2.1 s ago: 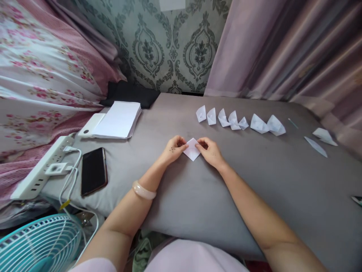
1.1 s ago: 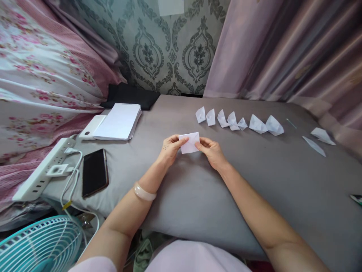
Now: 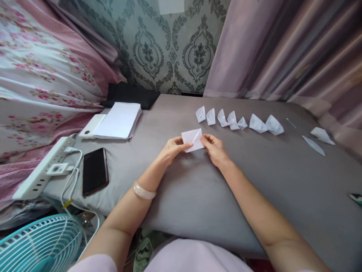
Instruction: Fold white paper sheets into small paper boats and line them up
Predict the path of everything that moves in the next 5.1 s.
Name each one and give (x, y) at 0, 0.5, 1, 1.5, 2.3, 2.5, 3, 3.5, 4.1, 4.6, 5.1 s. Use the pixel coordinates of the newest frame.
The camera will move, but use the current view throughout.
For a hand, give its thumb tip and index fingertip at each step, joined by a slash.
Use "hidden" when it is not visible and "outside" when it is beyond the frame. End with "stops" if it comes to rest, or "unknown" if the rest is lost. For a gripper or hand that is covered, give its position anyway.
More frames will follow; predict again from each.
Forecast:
left hand: (193, 143)/(192, 140) (188, 145)/(190, 145) (185, 152)/(188, 153) (184, 149)/(183, 152) (184, 148)/(181, 152) (183, 149)/(181, 151) (183, 147)/(181, 151) (182, 148)/(180, 147) (189, 148)/(187, 141) (193, 141)/(193, 140) (196, 143)/(195, 144)
right hand: (200, 137)/(201, 138) (201, 142)/(196, 139) (199, 150)/(195, 150) (198, 146)/(200, 150) (197, 146)/(201, 149) (197, 146)/(201, 149) (198, 146)/(201, 150) (197, 146)/(201, 147) (197, 146)/(201, 140) (201, 131)/(197, 134) (199, 133)/(197, 138)

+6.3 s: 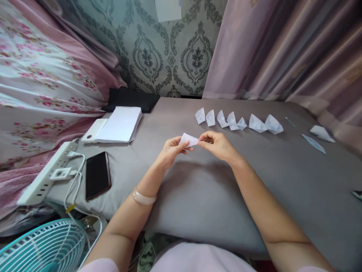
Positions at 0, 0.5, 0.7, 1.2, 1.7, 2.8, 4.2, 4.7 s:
white folded paper boat: (188, 141) (191, 143) (191, 144) (189, 149) (192, 147) (192, 156) (192, 146) (196, 151)
left hand: (192, 143)/(193, 143) (194, 143)/(196, 144) (194, 143)/(195, 144) (192, 149)/(192, 150) (186, 143)/(188, 149) (198, 155)/(197, 157) (191, 143)/(189, 145) (195, 147)/(195, 149)
right hand: (198, 143)/(199, 142) (198, 144)/(200, 147) (197, 145)/(199, 148) (194, 151)/(194, 151) (197, 149)/(200, 149) (198, 156)/(199, 157) (191, 143)/(193, 148) (198, 136)/(198, 142)

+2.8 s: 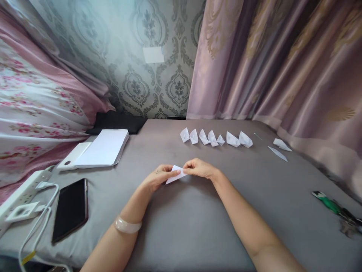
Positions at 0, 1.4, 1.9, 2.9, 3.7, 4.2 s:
white folded paper boat: (176, 174) (177, 164) (180, 169) (177, 167) (179, 168) (173, 164)
left hand: (182, 173)/(182, 175) (175, 161)/(174, 163) (179, 164)/(179, 167) (179, 164)/(178, 158) (176, 164)/(176, 160) (173, 161)/(172, 159)
right hand: (182, 174)/(183, 174) (175, 161)/(178, 166) (181, 155)/(182, 160) (176, 158)/(176, 156) (181, 164)/(179, 162) (181, 156)/(181, 156)

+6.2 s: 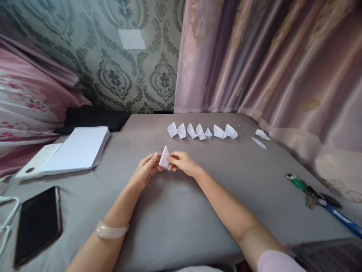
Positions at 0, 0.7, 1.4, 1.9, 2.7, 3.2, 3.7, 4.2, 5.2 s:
left hand: (160, 154)/(165, 157) (165, 160)/(162, 163) (164, 158)/(165, 156) (163, 155)/(163, 159) (161, 157)/(158, 153) (160, 155)/(160, 156) (165, 158)/(166, 157) (158, 158)/(160, 156) (159, 163)/(156, 163)
right hand: (165, 157)/(166, 160) (167, 156)/(169, 160) (164, 158)/(164, 158) (162, 159)/(163, 161) (165, 160)/(165, 156) (167, 159)/(164, 158) (168, 158)/(164, 157) (169, 158)/(167, 156) (173, 160)/(176, 160)

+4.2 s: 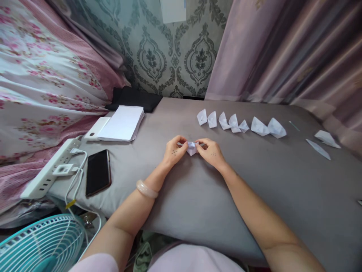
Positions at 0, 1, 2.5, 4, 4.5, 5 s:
white folded paper boat: (191, 148) (193, 147) (192, 153) (191, 141) (191, 141) (189, 149)
right hand: (197, 145)/(194, 143) (201, 149)/(203, 149) (191, 157)/(190, 158) (187, 149)/(187, 152) (191, 148)/(190, 151) (193, 149)/(189, 154)

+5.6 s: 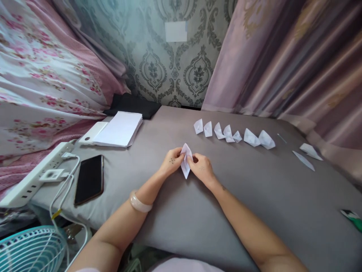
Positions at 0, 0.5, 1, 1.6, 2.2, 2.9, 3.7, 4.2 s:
white folded paper boat: (186, 160) (186, 163) (187, 161) (187, 163) (187, 164) (187, 165) (187, 166) (181, 152)
left hand: (187, 155)/(189, 154) (184, 159)/(184, 161) (183, 160)/(184, 162) (182, 163)/(183, 162) (183, 165)/(184, 162) (184, 169)/(184, 162) (184, 169)/(184, 163) (177, 156)/(178, 151)
right hand: (189, 157)/(189, 163) (190, 159)/(189, 162) (189, 158)/(189, 162) (189, 162)/(191, 162) (189, 163)/(190, 163) (189, 166)/(190, 164) (189, 166)/(189, 163) (186, 156)/(190, 156)

